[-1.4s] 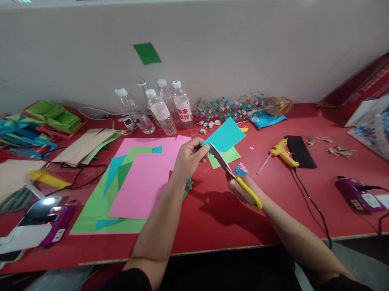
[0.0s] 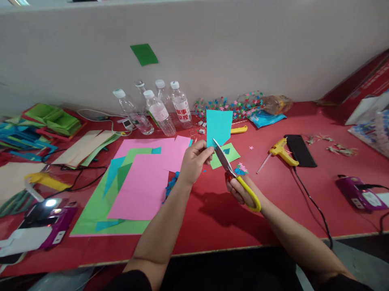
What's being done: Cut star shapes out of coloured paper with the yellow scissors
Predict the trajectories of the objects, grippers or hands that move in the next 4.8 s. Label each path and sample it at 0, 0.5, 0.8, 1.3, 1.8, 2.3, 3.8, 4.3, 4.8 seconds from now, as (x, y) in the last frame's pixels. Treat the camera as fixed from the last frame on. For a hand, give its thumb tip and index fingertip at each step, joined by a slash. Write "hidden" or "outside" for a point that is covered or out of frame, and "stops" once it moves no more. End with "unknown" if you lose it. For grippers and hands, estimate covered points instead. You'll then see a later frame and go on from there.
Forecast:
yellow-handled scissors: (235, 176) (235, 176) (235, 176) (230, 174) (220, 168) (225, 164) (223, 169) stops
turquoise paper piece: (219, 127) (220, 127) (225, 133) (220, 133) (207, 122) (210, 126) (205, 146) stops
left hand: (214, 147)/(211, 156) (213, 148)/(209, 156) (208, 147)/(205, 154) (203, 144)/(203, 148) (188, 134)/(188, 140) (191, 135)/(193, 139) (182, 136)/(181, 145) stops
right hand: (228, 178)/(234, 192) (226, 179)/(234, 190) (226, 180)/(233, 190) (221, 177)/(229, 189) (210, 173)/(218, 183) (217, 171)/(227, 179) (216, 178)/(226, 185) (217, 179)/(227, 184) (215, 178)/(229, 184)

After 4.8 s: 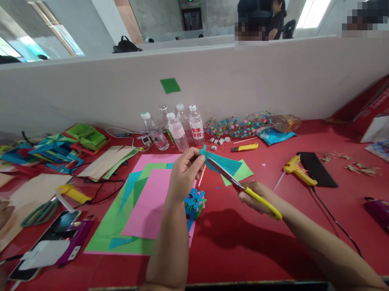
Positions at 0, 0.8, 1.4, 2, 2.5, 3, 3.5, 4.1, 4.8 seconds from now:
turquoise paper piece: (226, 165) (223, 166) (227, 166) (228, 165) (230, 163) (234, 147) (233, 147) (233, 149) (215, 161)
left hand: (204, 156)/(202, 164) (204, 154)/(203, 163) (208, 156)/(207, 163) (207, 155)/(207, 163) (209, 156)/(208, 162) (214, 157)/(213, 164) (214, 157)/(213, 164) (215, 157)/(213, 164) (204, 150)/(205, 154)

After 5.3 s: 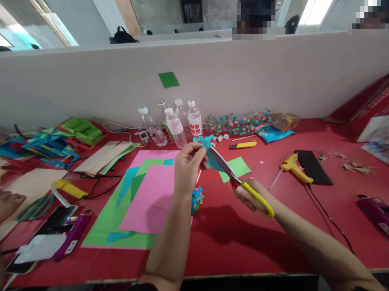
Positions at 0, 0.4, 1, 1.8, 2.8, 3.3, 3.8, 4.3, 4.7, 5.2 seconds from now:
left hand: (204, 148)/(205, 152) (205, 151)/(205, 156) (204, 153)/(204, 157) stops

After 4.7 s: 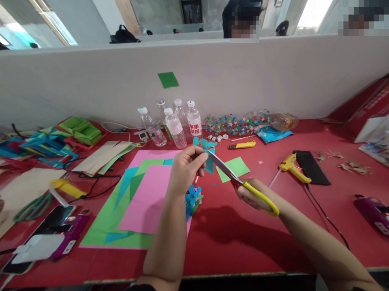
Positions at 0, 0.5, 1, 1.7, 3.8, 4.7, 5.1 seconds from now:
yellow-handled scissors: (241, 183) (242, 182) (242, 183) (241, 182) (276, 160) (272, 163) (257, 166)
turquoise paper piece: (208, 155) (211, 161) (209, 159) (221, 156) (248, 169) (244, 169) (238, 177)
left hand: (207, 153)/(205, 159) (206, 154)/(205, 159) (205, 156)/(204, 161) (211, 151)/(211, 155) (223, 172)/(223, 174) (244, 177)/(242, 174) (239, 175)/(235, 170)
right hand: (234, 188)/(243, 199) (237, 187)/(242, 198) (236, 192)/(246, 198) (234, 186)/(239, 198) (260, 163)/(267, 172) (258, 165)/(263, 174) (248, 177)/(252, 179)

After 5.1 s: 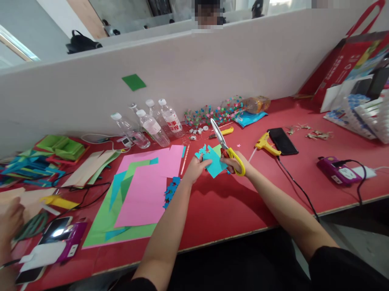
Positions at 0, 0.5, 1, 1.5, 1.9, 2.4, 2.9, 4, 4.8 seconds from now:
yellow-handled scissors: (227, 149) (225, 144) (216, 151) (213, 159) (213, 159) (214, 160) (213, 160) (215, 157) (213, 160)
turquoise paper piece: (212, 161) (208, 148) (173, 134) (175, 137) (176, 137) (176, 137) (175, 137) (183, 140) (186, 138)
left hand: (213, 160)/(210, 156) (210, 153)/(209, 154) (176, 139)/(174, 141) (178, 141)/(177, 147) (179, 141)/(177, 148) (179, 141)/(177, 149) (179, 139)/(178, 146) (182, 139)/(184, 141) (186, 138)/(187, 143)
right hand: (220, 160)/(224, 161) (215, 153)/(223, 162) (208, 159)/(219, 162) (205, 164)/(213, 173) (204, 163)/(215, 172) (203, 164)/(216, 171) (203, 164)/(216, 170) (207, 162)/(216, 171) (202, 164)/(211, 176)

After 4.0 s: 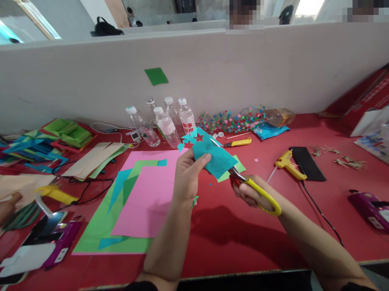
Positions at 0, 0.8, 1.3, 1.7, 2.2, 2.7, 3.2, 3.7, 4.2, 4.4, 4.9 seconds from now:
yellow-handled scissors: (244, 179) (240, 182) (240, 182) (241, 181) (244, 178) (244, 180) (247, 181) (247, 178) (239, 183) stops
turquoise paper piece: (210, 154) (214, 153) (215, 153) (209, 152) (197, 147) (190, 152) (195, 153) (196, 147) (189, 144) stops
left hand: (210, 154)/(211, 155) (215, 153)/(214, 158) (214, 153)/(215, 158) (207, 152)/(207, 154) (196, 145)/(194, 146) (192, 148)/(191, 144) (195, 150)/(195, 148) (190, 150)/(192, 146) (198, 150)/(198, 163) stops
right hand: (236, 186)/(241, 195) (229, 186)/(235, 200) (228, 186)/(238, 201) (229, 187)/(242, 196) (235, 184)/(245, 194) (238, 189)/(244, 196) (242, 190)/(249, 197) (238, 183)/(247, 195) (230, 191)/(241, 199) (231, 192)/(241, 200) (232, 192)/(238, 200)

